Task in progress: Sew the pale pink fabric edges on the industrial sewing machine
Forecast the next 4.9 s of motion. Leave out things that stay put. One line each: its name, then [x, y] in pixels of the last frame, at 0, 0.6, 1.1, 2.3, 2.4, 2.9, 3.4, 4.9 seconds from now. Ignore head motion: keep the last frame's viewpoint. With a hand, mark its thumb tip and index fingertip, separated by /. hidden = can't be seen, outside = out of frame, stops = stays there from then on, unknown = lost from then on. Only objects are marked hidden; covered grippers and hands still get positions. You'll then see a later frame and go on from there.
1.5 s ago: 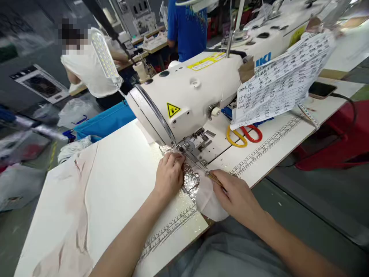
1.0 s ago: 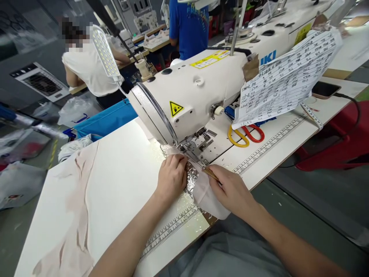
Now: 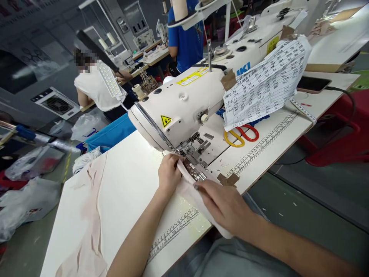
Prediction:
wooden-handled awl: [198, 188] [195, 166] [194, 166] [194, 165] [194, 165] [227, 197] [227, 195] [209, 182]
pale pink fabric piece: [194, 192] [192, 184] [192, 184] [191, 183] [191, 183] [206, 196] [207, 195] [206, 191]
left hand: [181, 158]/[183, 160] [181, 158]/[182, 162] [182, 158]/[182, 162] [179, 160]/[180, 161] [180, 159]/[180, 162] [182, 169]/[190, 164] [186, 173]/[192, 163] [194, 180]/[196, 165]
right hand: [203, 190]/[194, 187] [202, 170]/[197, 166] [201, 170]/[196, 166] [202, 171]/[197, 168] [204, 170]/[197, 166] [234, 198]/[226, 197] [235, 196]/[226, 195] [220, 184]/[214, 186]

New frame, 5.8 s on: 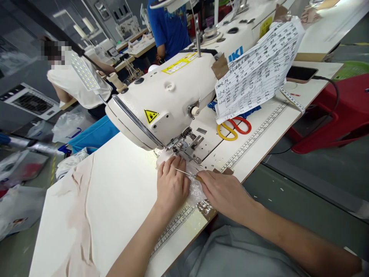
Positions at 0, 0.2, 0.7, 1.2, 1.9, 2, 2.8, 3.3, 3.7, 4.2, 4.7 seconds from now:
wooden-handled awl: [197, 178] [203, 178] [219, 171] [220, 171] [220, 172] [219, 172] [185, 173] [183, 168] [181, 176] [180, 181] [187, 183]
pale pink fabric piece: [193, 185] [196, 182] [193, 171] [188, 170] [159, 161] [157, 161] [148, 157] [148, 155] [144, 151] [129, 152] [129, 152]
left hand: [183, 173]/[186, 161] [187, 174]/[187, 161] [188, 176]/[187, 162] [190, 175]/[188, 163] [190, 176]/[187, 162] [189, 174]/[187, 162] [180, 171]/[182, 159] [177, 168]/[180, 157] [171, 166]/[174, 157] [95, 256]/[99, 243] outside
right hand: [207, 181]/[202, 183] [210, 179]/[204, 180] [216, 171]/[214, 174] [215, 172]/[214, 174] [214, 173]/[213, 173] [214, 174]/[210, 168] [191, 177]/[187, 175] [193, 175]/[188, 171] [189, 181]/[184, 176] [189, 189]/[175, 175] [183, 191]/[178, 178]

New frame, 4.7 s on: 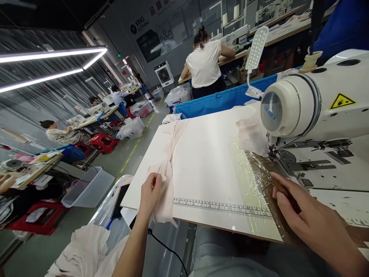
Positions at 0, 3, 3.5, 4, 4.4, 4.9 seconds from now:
wooden-handled awl: [283, 191] hidden hidden outside outside [355, 271]
pale pink fabric piece: [163, 185] [312, 229] [322, 229] [324, 227] [318, 215] [308, 218]
left hand: [163, 175]/[163, 182] [290, 190]/[289, 176] [291, 192]/[288, 177] [291, 192]/[287, 177] [287, 187]/[286, 176] [270, 173]/[277, 167]

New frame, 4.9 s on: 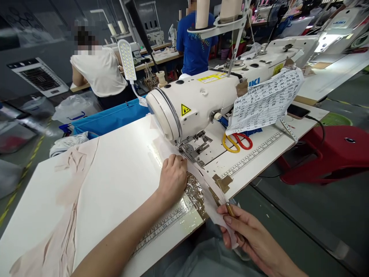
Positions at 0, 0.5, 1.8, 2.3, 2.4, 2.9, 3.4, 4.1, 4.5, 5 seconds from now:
wooden-handled awl: [230, 211] [233, 213] [241, 217] [207, 243] [205, 231] [199, 167] [196, 166] stops
pale pink fabric piece: [208, 191] [207, 194] [200, 181] [191, 192] [191, 192] [204, 189] [204, 191] [204, 192] stops
left hand: [182, 168]/[185, 160] [184, 167]/[185, 157] [188, 171]/[189, 160] [178, 159]/[182, 159] [179, 157]/[181, 158] [178, 157]/[181, 158] [179, 158]/[181, 158] [181, 158]/[182, 157] [178, 159]/[181, 157] [179, 156]/[181, 157]
right hand: [223, 211]/[217, 214] [224, 210]/[217, 215] [232, 216]/[223, 215] [217, 244]/[188, 238] [213, 229]/[191, 227] [205, 169]/[199, 166] [201, 169]/[196, 164] stops

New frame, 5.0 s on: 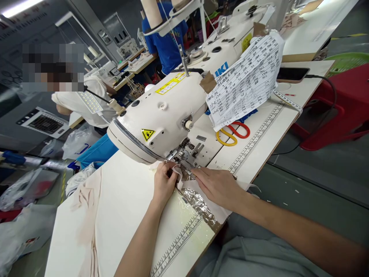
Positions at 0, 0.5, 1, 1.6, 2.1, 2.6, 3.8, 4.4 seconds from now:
wooden-handled awl: [191, 174] [190, 174] [191, 173] [237, 212] [278, 224] [271, 210] [224, 193] [212, 185]
pale pink fabric piece: [210, 204] [210, 204] [210, 204] [215, 203] [225, 201] [228, 199] [217, 212] [209, 208]
left hand: [175, 168]/[178, 168] [176, 169]/[178, 167] [175, 169]/[179, 168] [178, 175]/[183, 172] [187, 181]/[187, 171] [185, 183]/[186, 170] [180, 179]/[186, 171] [180, 180]/[185, 172]
right hand: [198, 178]/[191, 172] [199, 178]/[192, 172] [198, 176]/[192, 172] [233, 211]/[225, 214] [270, 226]/[254, 219] [256, 210]/[252, 208] [221, 192]/[221, 200] [212, 186]/[208, 192]

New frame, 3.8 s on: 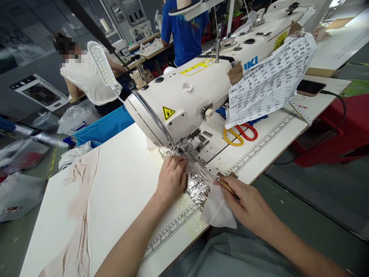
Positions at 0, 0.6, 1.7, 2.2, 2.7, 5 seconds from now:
wooden-handled awl: [226, 187] [214, 178] [205, 177] [190, 211] [211, 266] hidden
pale pink fabric piece: [216, 204] [208, 200] [197, 195] [192, 208] [194, 215] [185, 217]
left hand: [182, 169]/[189, 162] [182, 169]/[188, 163] [182, 168]/[185, 158] [181, 156]/[181, 160] [181, 156]/[181, 159] unknown
right hand: [224, 186]/[222, 194] [215, 179]/[209, 184] [205, 177]/[197, 177] [199, 208]/[186, 207] [218, 251]/[210, 258] unknown

